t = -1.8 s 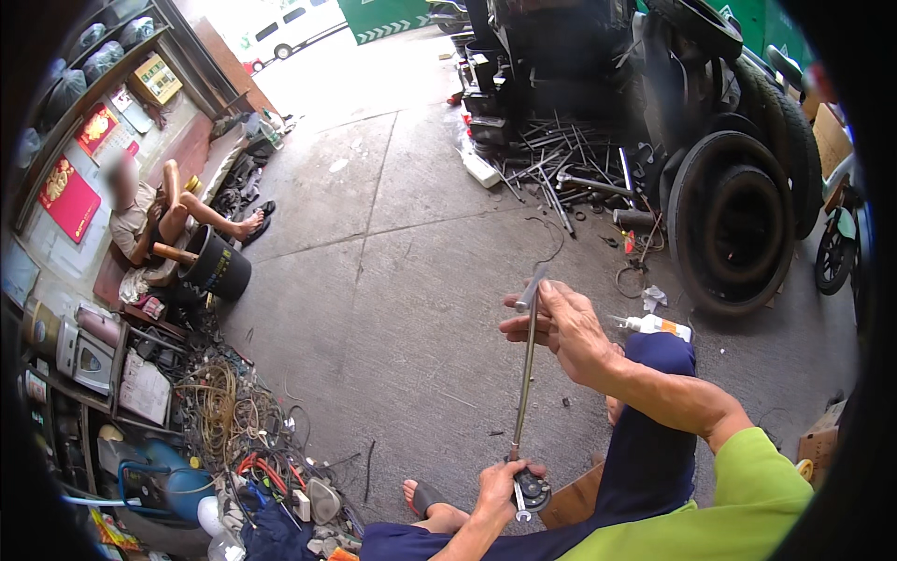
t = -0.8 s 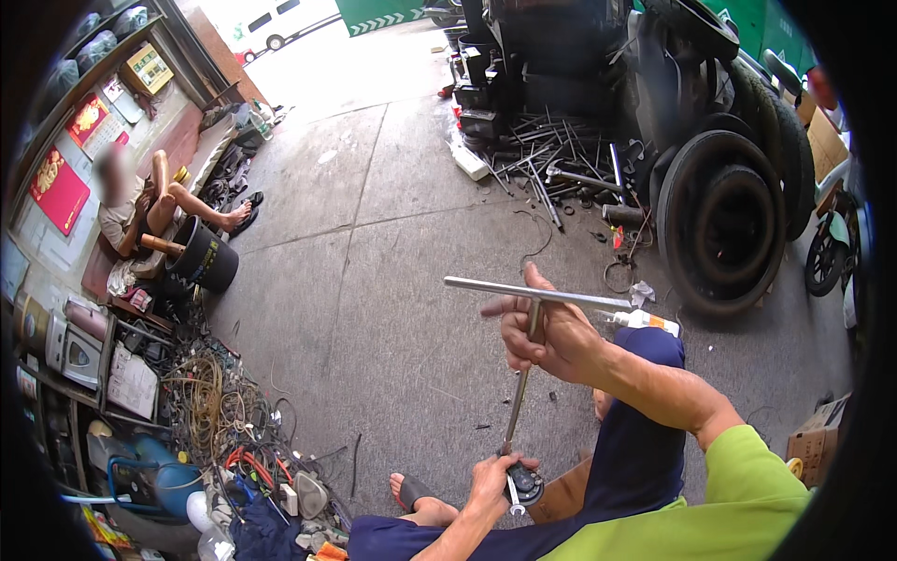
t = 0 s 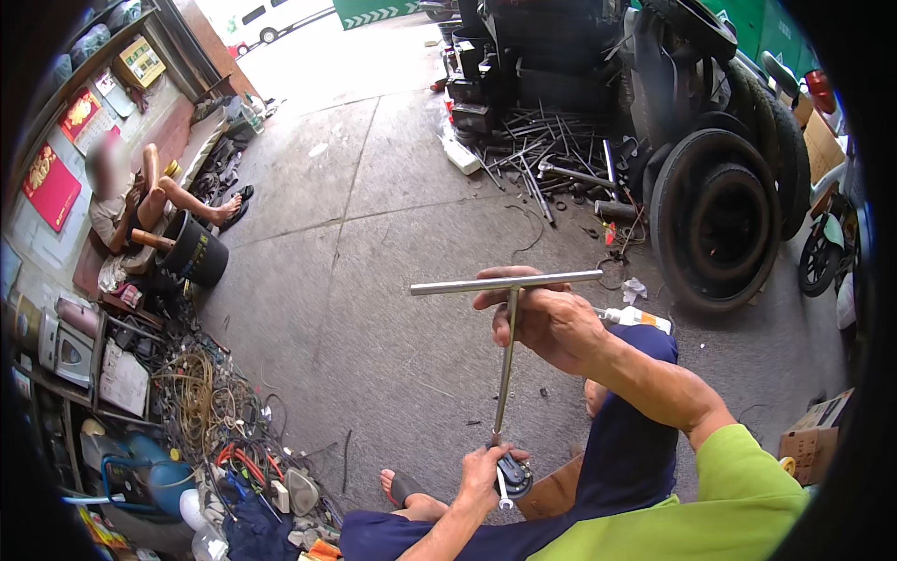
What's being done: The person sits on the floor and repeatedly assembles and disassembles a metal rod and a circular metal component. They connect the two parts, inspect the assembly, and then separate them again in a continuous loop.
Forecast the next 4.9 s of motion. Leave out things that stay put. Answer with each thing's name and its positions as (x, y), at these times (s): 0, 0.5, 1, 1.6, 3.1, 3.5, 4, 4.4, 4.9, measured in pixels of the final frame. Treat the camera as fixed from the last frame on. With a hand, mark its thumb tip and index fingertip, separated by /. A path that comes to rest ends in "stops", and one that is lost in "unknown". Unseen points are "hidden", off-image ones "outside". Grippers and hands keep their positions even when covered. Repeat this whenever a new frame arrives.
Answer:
T-handle socket wrench: (507, 362) (505, 355) (524, 363) (509, 359) (524, 423) (516, 419) (492, 392) (489, 397) (435, 396)
round black metal component with bracket: (514, 475) (514, 471) (525, 472) (529, 470) (430, 477) (442, 481) (441, 468) (408, 459) (320, 427)
small silver open-end spanner: (502, 489) (504, 486) (519, 487) (523, 486) hidden hidden hidden hidden hidden
left hand: (505, 444)/(512, 445) (504, 443)/(511, 444) (519, 442)/(525, 444) (522, 440)/(532, 445) (433, 475)/(441, 473) (446, 475)/(454, 478) (426, 448)/(434, 445) (412, 458)/(424, 457) (324, 425)/(331, 424)
right hand: (518, 292)/(484, 277) (527, 278)/(484, 284) (522, 284)/(485, 280) (526, 270)/(488, 270) (584, 354)/(547, 413) (555, 347)/(524, 344) (561, 287)/(508, 271) (584, 312)/(538, 322) (544, 311)/(518, 347)

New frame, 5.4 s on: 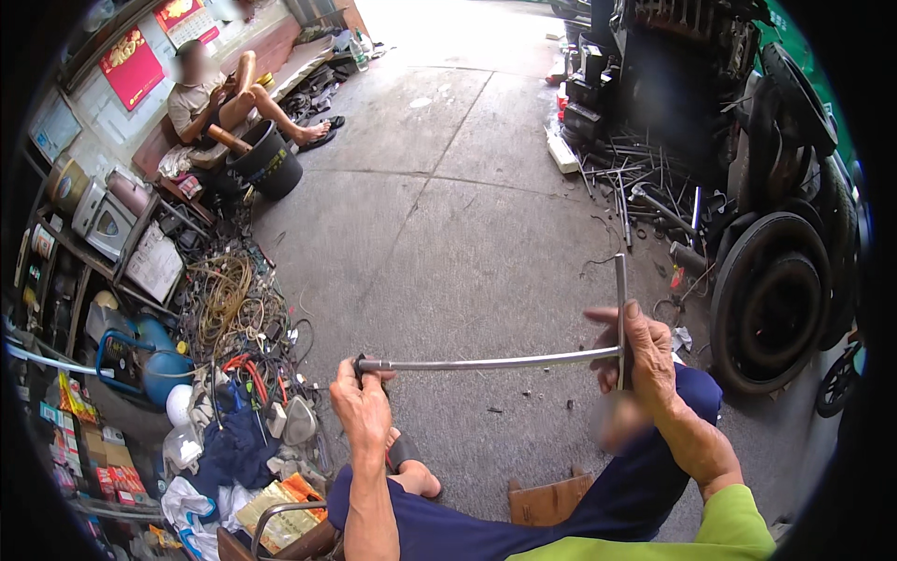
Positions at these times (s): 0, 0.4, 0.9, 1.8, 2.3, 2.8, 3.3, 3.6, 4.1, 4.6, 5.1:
T-handle socket wrench: (498, 362) (487, 367) (460, 372) (449, 380) (442, 388) (451, 386) (469, 379) (489, 375) (531, 363) (559, 357) (538, 347)
round black metal component with bracket: (360, 370) (353, 372) (327, 382) (327, 392) (313, 393) (324, 396) (349, 398) (364, 396) (400, 395) (434, 384) (411, 359)
left hand: (367, 366)/(376, 367) (361, 362)/(363, 360) (334, 369)/(332, 364) (334, 379)/(330, 368) (319, 377)/(315, 365) (336, 379)/(330, 367) (362, 383)/(354, 367) (376, 383)/(372, 367) (400, 386)/(389, 372) (422, 398)/(423, 366) (394, 367)/(389, 343)
right hand: (631, 305)/(593, 311) (635, 322)/(631, 276) (600, 365)/(582, 310) (575, 370)/(578, 327) (596, 399)/(573, 372) (602, 369)/(593, 371) (615, 335)/(605, 355) (636, 319)/(617, 352) (641, 306)/(619, 339) (663, 295)/(643, 329) (674, 298)/(656, 332)

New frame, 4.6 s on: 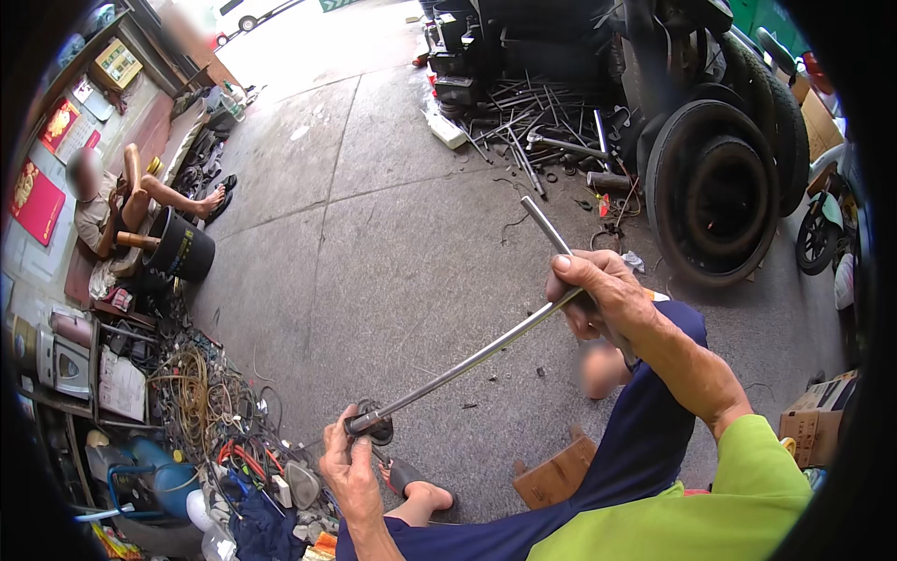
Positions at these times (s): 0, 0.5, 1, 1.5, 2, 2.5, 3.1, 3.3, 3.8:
T-handle socket wrench: (474, 360) (441, 363) (414, 376) (405, 390) (411, 391) (421, 386) (423, 382) (431, 374) (446, 405)
round black metal component with bracket: (373, 424) (337, 410) (320, 440) (320, 456) (320, 456) (325, 448) (336, 438) (356, 431) hidden
left hand: (367, 441)/(355, 411) (325, 423)/(311, 403) (334, 435)/(301, 419) (327, 441)/(308, 431) (326, 443)/(305, 427) (328, 439)/(317, 431) (343, 435)/(331, 425) (356, 431)/(356, 421) (366, 447)/(366, 434)
right hand: (561, 254)/(554, 298) (574, 254)/(570, 297) (562, 246)/(557, 280) (530, 264)/(533, 294) (538, 262)/(537, 298) (526, 285)/(518, 311) (577, 221)/(520, 269) (594, 260)/(513, 301) (571, 332)/(507, 372)

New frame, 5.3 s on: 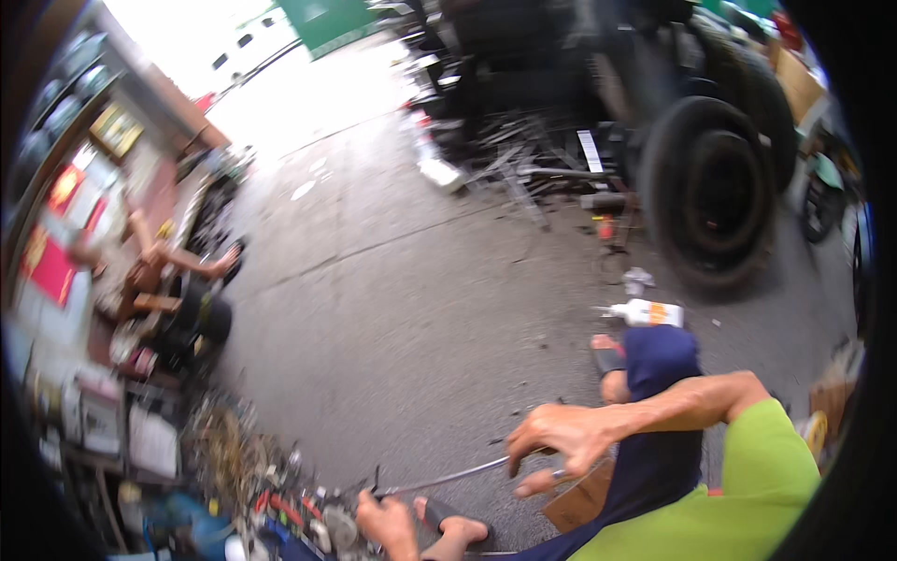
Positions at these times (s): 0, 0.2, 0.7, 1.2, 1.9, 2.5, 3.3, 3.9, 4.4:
T-handle socket wrench: (462, 474) (476, 465) (481, 475) (479, 484) (498, 456) (495, 456) (496, 453) (508, 439) (508, 441)
round black metal component with bracket: (376, 498) (389, 485) (400, 498) (402, 508) (415, 478) (413, 478) (415, 474) (437, 500) (441, 505)
left hand: (386, 503)/(380, 498) (398, 490)/(389, 487) (406, 503)/(397, 496) (409, 513)/(398, 505) (421, 479)/(412, 476) (417, 479)/(409, 479) (421, 474)/(414, 474) (434, 483)/(435, 464) (448, 484)/(446, 475)
right hand: (524, 493)/(522, 476) (538, 484)/(530, 467) (551, 486)/(543, 474) (538, 471)/(546, 472) (541, 440)/(545, 451) (535, 442)/(543, 450) (538, 439)/(546, 447) (564, 382)/(571, 408) (556, 376)/(567, 411)

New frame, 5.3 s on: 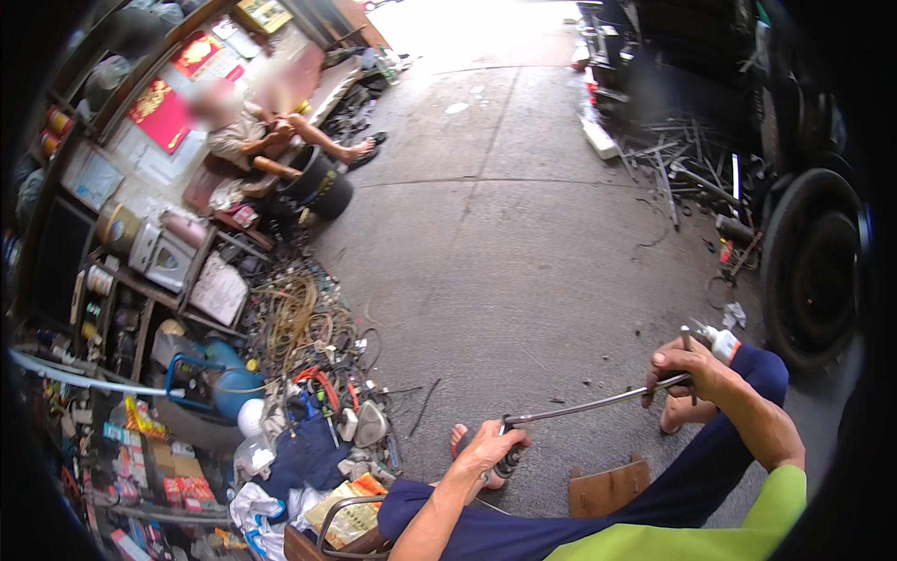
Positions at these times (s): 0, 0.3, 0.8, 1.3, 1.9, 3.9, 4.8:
T-handle socket wrench: (600, 401) (591, 393) (575, 386) (583, 404) (580, 389) (593, 298) (604, 297)
round black metal component with bracket: (507, 456) (500, 426) (484, 407) (491, 422) (493, 411) (516, 392) (533, 393)
small silver open-end spanner: hidden hidden hidden hidden hidden (503, 421) (522, 424)
left hand: (527, 440)/(522, 440) (509, 416)/(508, 421) (493, 401)/(491, 409) (501, 417)/(492, 424) (496, 408)/(497, 414) (510, 351)/(516, 361) (532, 350)/(539, 359)
right hand: (671, 410)/(658, 384) (674, 398)/(659, 384) (654, 361)/(647, 375) (656, 383)/(648, 402) (656, 373)/(647, 386) (717, 231)/(654, 217) (643, 266)/(615, 262)

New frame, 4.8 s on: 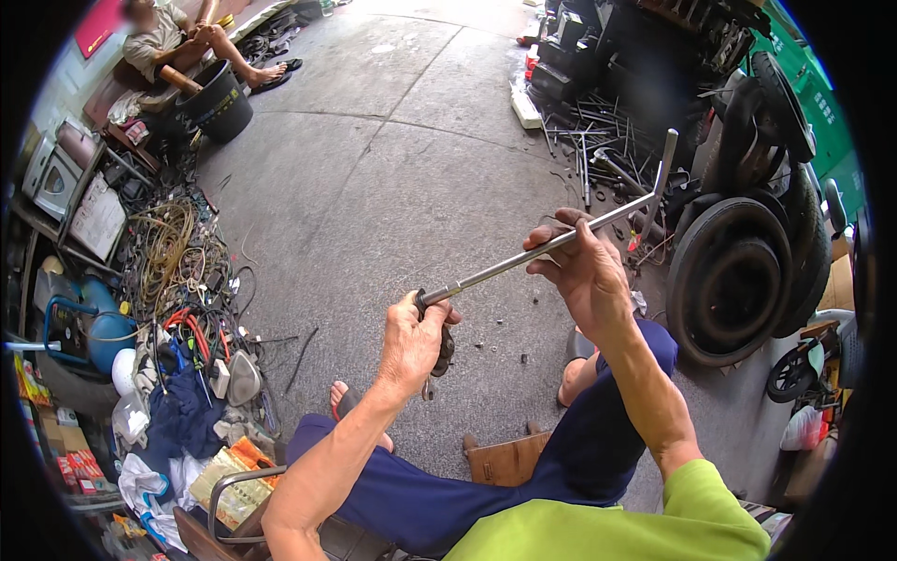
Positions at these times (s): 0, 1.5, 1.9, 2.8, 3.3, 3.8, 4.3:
T-handle socket wrench: (541, 248) (541, 261) (527, 260) (530, 268) (532, 260) (543, 276) (531, 274)
round black metal component with bracket: (442, 351) (424, 355) (384, 302) (386, 302) (392, 301) (413, 337) (415, 347)
small silver open-end spanner: (428, 387) (406, 385) hidden hidden hidden hidden hidden
left hand: (443, 299)/(449, 311) (431, 306)/(438, 314) (401, 289)/(408, 297) (405, 288)/(410, 297) (409, 289)/(417, 298) (408, 296)/(417, 306) (419, 298)/(426, 309)
right hand: (596, 221)/(560, 212) (556, 239)/(543, 264) (555, 233)/(548, 265) (569, 232)/(544, 266) (564, 240)/(552, 258) (558, 241)/(533, 265) (529, 256)/(533, 276)

